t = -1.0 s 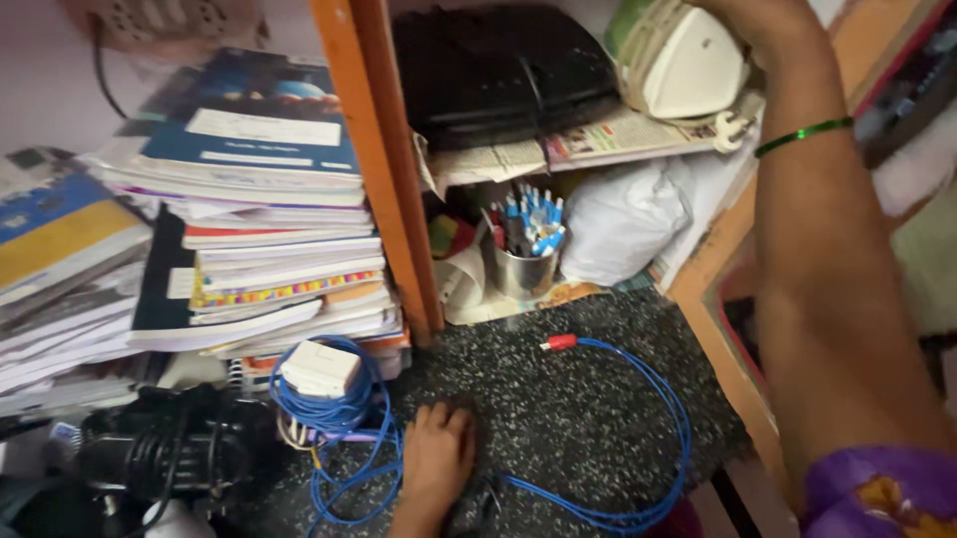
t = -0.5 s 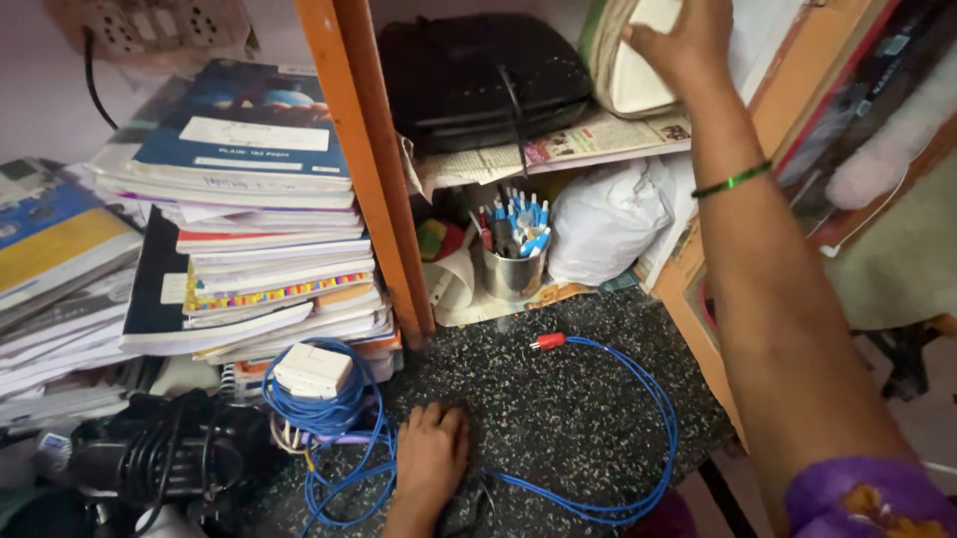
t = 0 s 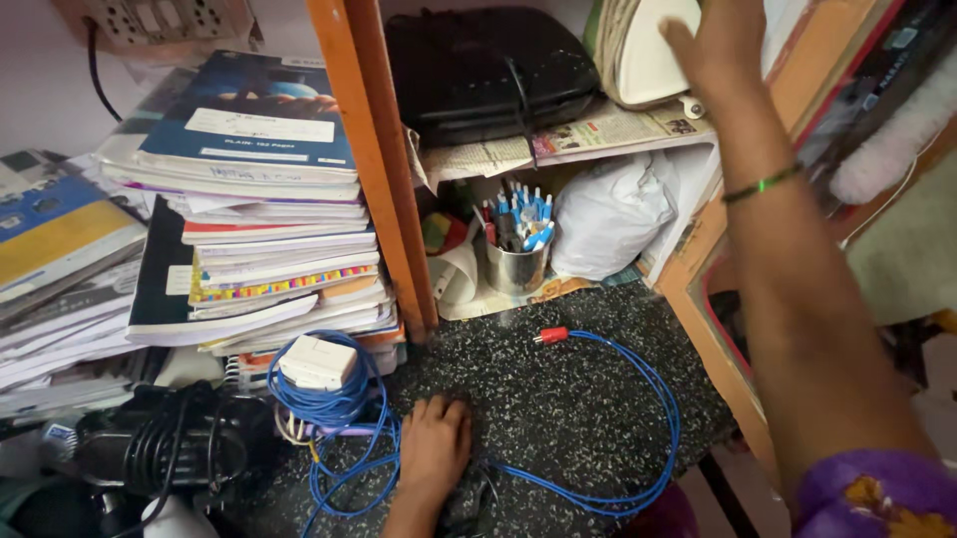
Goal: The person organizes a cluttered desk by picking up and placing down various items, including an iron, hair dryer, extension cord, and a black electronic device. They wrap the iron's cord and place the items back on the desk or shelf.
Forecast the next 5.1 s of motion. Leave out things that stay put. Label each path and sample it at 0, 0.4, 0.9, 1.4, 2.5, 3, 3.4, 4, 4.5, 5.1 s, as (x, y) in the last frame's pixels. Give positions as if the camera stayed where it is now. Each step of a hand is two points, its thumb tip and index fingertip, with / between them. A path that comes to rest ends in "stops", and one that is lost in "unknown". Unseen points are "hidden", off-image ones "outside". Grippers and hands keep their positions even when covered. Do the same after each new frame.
white and green clothes iron with wrapped cord: (649, 48) (649, 50) (650, 63) (641, 141) (641, 141) (641, 141) (641, 141) (641, 141) (641, 141) hidden
white extension box with blue cord: (318, 374) (318, 374) (318, 374) (318, 374) (365, 376) (438, 381) (444, 404) (443, 397) (202, 434) (428, 404)
left hand: (466, 421)/(461, 414) (468, 423)/(463, 415) (468, 422)/(463, 414) (466, 418)/(458, 414) (390, 416)/(355, 388) (446, 424)/(383, 371) (448, 420)/(383, 375) (412, 410)/(393, 393) (140, 503)/(160, 454) (401, 442)/(383, 401)
right hand: (668, 26)/outside (699, 102)/(739, 10) (725, 80)/(726, 69) (633, 180)/(644, 154) (372, 388)/(378, 345) (470, 364)/(464, 352) (479, 391)/(458, 347) (507, 355)/(505, 343) (645, 287)/(645, 288) (459, 456)/(448, 339)

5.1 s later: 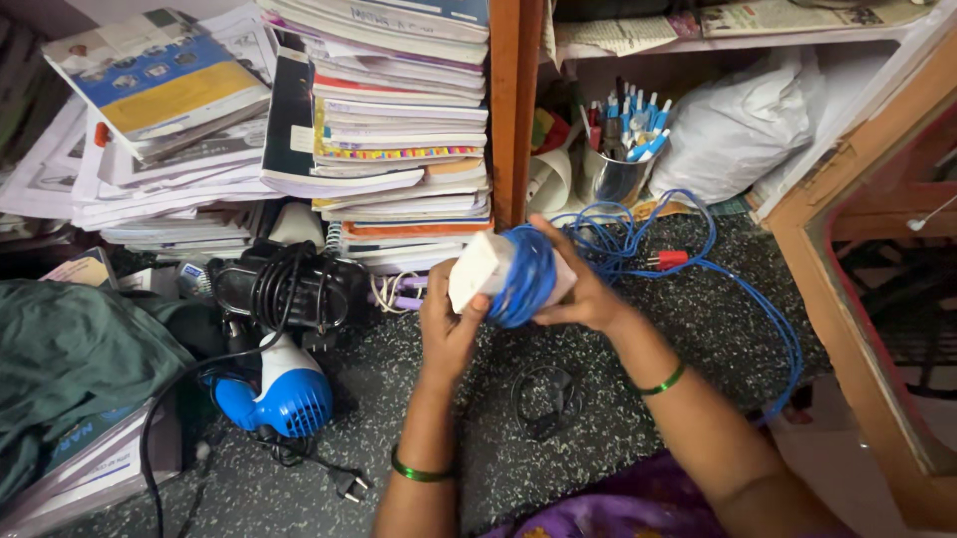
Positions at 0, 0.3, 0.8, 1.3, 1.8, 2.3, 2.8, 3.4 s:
white extension box with blue cord: (511, 276) (547, 308) (305, 276) (470, 285) (494, 283) (432, 266) (492, 265) (532, 292)
left hand: (489, 298)/(471, 264) (529, 316)/(508, 279) (264, 321)/(274, 307) (453, 289)/(428, 273) (445, 293)/(449, 266) (407, 273)/(390, 277) (451, 277)/(447, 261) (508, 300)/(491, 276)
right hand: (536, 328)/(537, 221) (602, 294)/(553, 265) (784, 208)/(776, 219) (631, 238)/(640, 229) (536, 333)/(521, 278) (723, 196)/(741, 192) (613, 260)/(623, 194) (600, 251)/(606, 244)

